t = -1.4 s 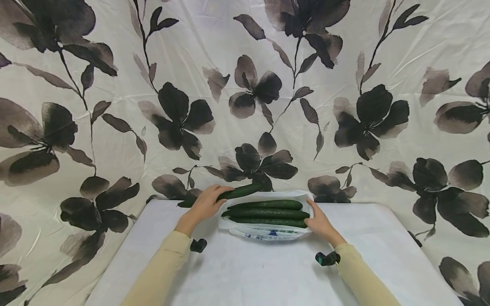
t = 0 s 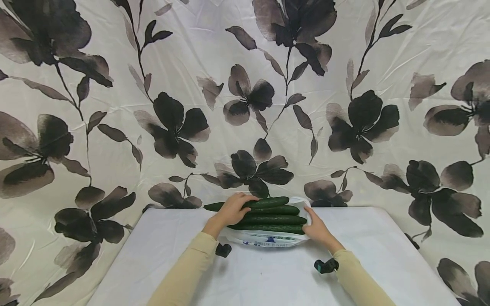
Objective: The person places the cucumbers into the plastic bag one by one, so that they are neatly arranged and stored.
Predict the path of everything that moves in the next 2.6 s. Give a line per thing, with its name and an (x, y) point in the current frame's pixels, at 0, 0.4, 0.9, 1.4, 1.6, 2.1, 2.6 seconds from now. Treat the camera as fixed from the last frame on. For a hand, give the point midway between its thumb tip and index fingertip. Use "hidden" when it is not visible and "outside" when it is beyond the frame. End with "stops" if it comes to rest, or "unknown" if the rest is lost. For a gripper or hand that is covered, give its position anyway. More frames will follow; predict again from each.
long dark green cucumber: (247, 204) (253, 205) (260, 208) (269, 208) (267, 209) stops
left hand: (248, 203) (254, 204) (262, 207) (270, 207) (268, 208) (267, 208) (259, 206)

